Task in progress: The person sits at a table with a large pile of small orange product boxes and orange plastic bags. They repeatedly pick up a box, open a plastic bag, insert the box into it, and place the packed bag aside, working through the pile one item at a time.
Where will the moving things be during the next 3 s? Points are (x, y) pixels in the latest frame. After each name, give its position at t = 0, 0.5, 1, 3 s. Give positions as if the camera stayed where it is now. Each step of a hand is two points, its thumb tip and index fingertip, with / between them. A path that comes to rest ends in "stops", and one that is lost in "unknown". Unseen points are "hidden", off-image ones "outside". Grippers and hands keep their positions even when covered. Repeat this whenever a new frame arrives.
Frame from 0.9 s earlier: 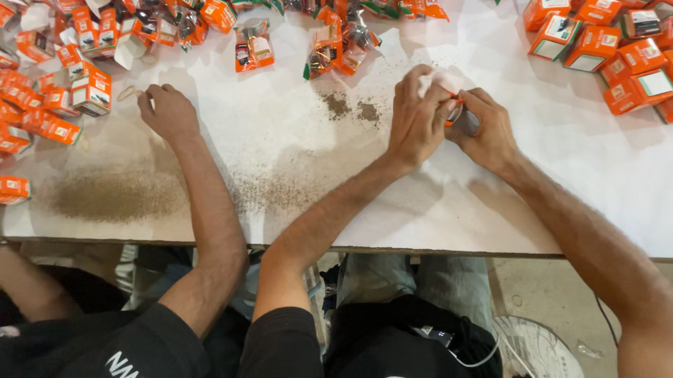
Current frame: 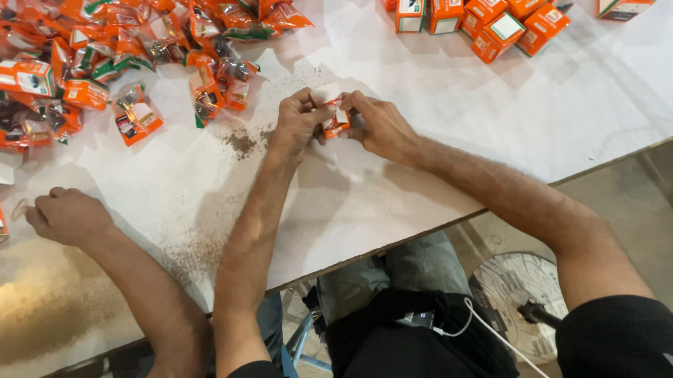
small orange product box: (335, 118) (337, 117) (340, 117) (406, 23)
left hand: (332, 105)/(328, 104) (334, 129)/(333, 111) (334, 129)/(333, 124) (79, 72)/(43, 76)
right hand: (345, 134)/(345, 105) (339, 134)/(347, 96) (338, 138)/(344, 98) (358, 106)/(349, 67)

